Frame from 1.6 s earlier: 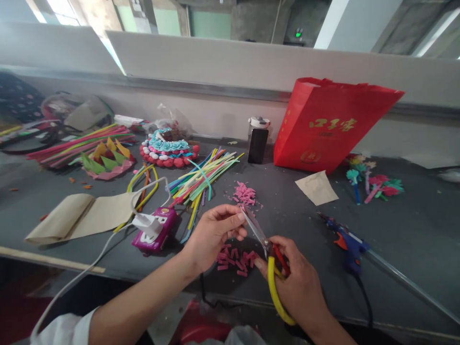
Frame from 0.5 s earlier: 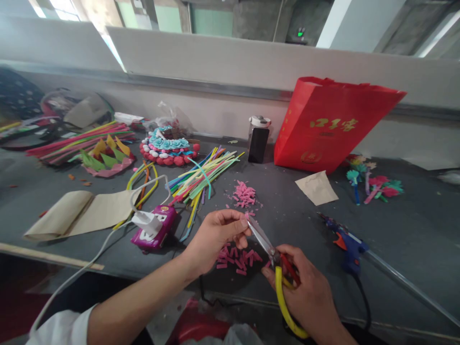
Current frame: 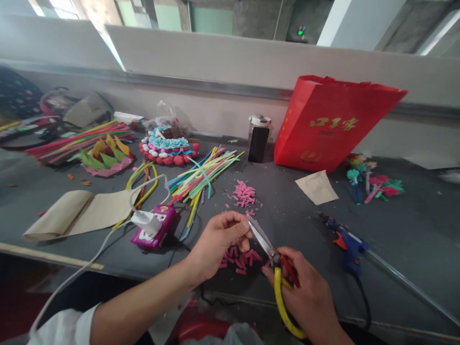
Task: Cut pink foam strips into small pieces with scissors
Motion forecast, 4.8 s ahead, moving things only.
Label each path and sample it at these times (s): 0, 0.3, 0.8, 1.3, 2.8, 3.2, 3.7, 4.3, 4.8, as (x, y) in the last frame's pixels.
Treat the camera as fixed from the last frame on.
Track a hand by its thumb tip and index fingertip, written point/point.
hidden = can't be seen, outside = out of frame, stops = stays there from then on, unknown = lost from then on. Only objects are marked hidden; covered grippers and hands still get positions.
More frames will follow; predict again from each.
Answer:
left hand: (254, 223)/(248, 229) (254, 224)/(249, 230) (254, 225)/(248, 229) (254, 225)/(249, 230) (248, 226)/(244, 227) (245, 224)/(250, 233) (247, 223)/(246, 227) (240, 226)/(241, 235) (249, 225)/(246, 225)
right hand: (267, 267)/(276, 255) (267, 268)/(276, 257) (268, 268)/(278, 259) (267, 271)/(278, 257) (266, 275)/(275, 261) (268, 276)/(278, 262) (271, 275)/(280, 259) (264, 273)/(274, 259) (267, 274)/(276, 260)

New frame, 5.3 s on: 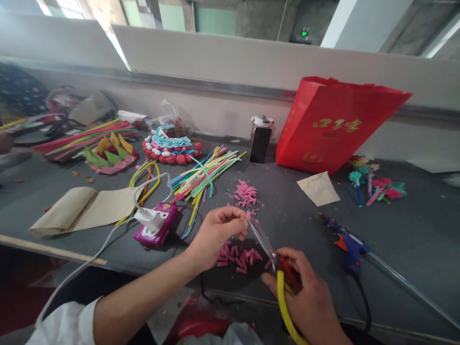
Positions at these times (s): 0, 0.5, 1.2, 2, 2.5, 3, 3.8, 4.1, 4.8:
scissors with yellow and red handles: (277, 265) (278, 265) (278, 267) (278, 268) (278, 269) (278, 266) (279, 266) (278, 265) (287, 261)
short pink foam strip: (248, 217) (250, 220) (250, 221) (250, 220) (251, 220) (250, 219) (250, 220) (250, 222) (238, 205)
left hand: (251, 222)/(248, 225) (253, 225)/(250, 229) (253, 226)/(250, 228) (252, 226)/(250, 228) (252, 227)/(250, 228) (251, 224)/(249, 226) (252, 230)/(249, 227) (252, 230)/(250, 229) (239, 212)/(236, 217)
right hand: (267, 275)/(277, 258) (266, 275)/(277, 259) (265, 275)/(276, 261) (266, 276)/(275, 262) (266, 275)/(274, 263) (266, 274)/(278, 259) (266, 274)/(278, 260) (266, 272)/(279, 259) (274, 264)/(287, 253)

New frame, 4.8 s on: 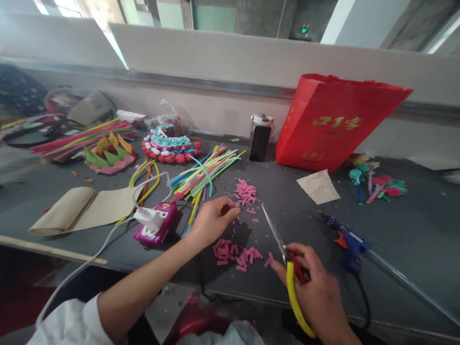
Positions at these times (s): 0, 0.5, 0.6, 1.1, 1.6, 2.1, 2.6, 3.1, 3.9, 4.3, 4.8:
scissors with yellow and red handles: (287, 259) (288, 256) (288, 255) (286, 254) (281, 253) (274, 254) (272, 256) (272, 257) stops
short pink foam strip: hidden (257, 253) (257, 252) (257, 228) (250, 229) (243, 210) (244, 212) stops
left hand: (239, 210)/(236, 216) (254, 253)/(250, 257) (251, 252)/(250, 257) (255, 228)/(250, 235) (257, 235)/(253, 231) (246, 215)/(242, 213) (249, 218)/(245, 219) stops
right hand: (275, 262)/(287, 251) (276, 260)/(288, 251) (277, 259)/(287, 250) (273, 260)/(284, 249) (270, 258)/(280, 247) (264, 261)/(273, 247) (263, 263)/(273, 249) (262, 263)/(273, 251) (261, 264)/(270, 256) (263, 263)/(275, 252) (262, 266)/(271, 256)

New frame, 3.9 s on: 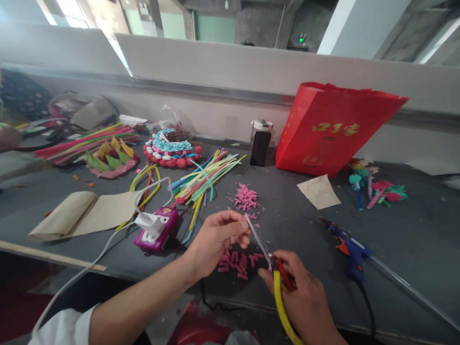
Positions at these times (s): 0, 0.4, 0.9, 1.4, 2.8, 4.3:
left hand: (249, 225)/(246, 226) (248, 224)/(245, 226) (250, 226)/(246, 228) (248, 222)/(242, 225) (244, 228)/(246, 239) (252, 230)/(246, 233)

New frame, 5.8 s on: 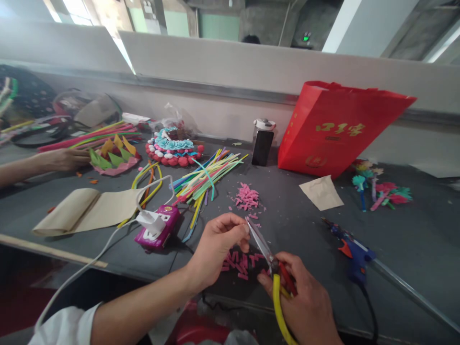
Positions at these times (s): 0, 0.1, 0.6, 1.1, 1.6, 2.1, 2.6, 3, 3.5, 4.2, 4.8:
scissors with yellow and red handles: (274, 268) (274, 268) (274, 269) (274, 270) (276, 267) (274, 268) (276, 267) (277, 269) (293, 260) (299, 249) (291, 245)
left hand: (252, 228)/(247, 233) (252, 228)/(247, 233) (252, 227)/(247, 234) (252, 228)/(247, 233) (251, 227)/(248, 231) (252, 231)/(250, 234) (250, 229)/(247, 232) (250, 231)/(247, 235) (238, 224)/(242, 209) (243, 248)/(254, 248) (251, 244)/(251, 249)
right hand: (264, 274)/(275, 262) (265, 275)/(276, 262) (262, 276)/(274, 261) (263, 277)/(272, 264) (264, 275)/(278, 262) (263, 273)/(275, 262) (264, 276)/(277, 262) (264, 275)/(276, 264) (276, 264)/(290, 256) (281, 250)/(291, 247) (275, 248)/(285, 242)

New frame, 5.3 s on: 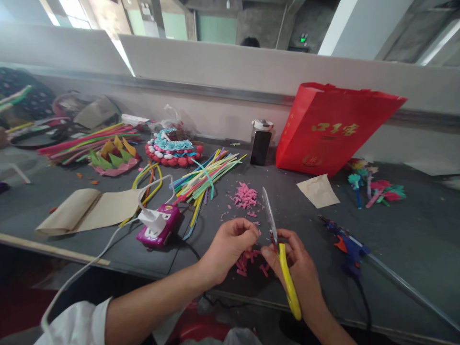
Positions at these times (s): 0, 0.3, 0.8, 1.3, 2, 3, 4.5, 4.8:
scissors with yellow and red handles: (278, 242) (271, 248) (281, 254) (274, 248) (306, 238) (321, 230) (292, 233) (290, 236)
short pink foam strip: (259, 233) (264, 249) (266, 252) (269, 254) hidden hidden (266, 240) (264, 242)
left hand: (260, 231)/(257, 237) (267, 243)/(264, 250) (267, 249)/(264, 256) (270, 254)/(263, 250) (267, 260)/(270, 246) (263, 260)/(275, 254) (258, 242)/(264, 245) (267, 245)/(264, 247)
right hand: (262, 247)/(271, 239) (256, 256)/(266, 242) (261, 256)/(268, 246) (260, 257)/(266, 243) (285, 242)/(292, 223) (304, 226)/(308, 217) (272, 236)/(278, 224) (271, 241)/(277, 226)

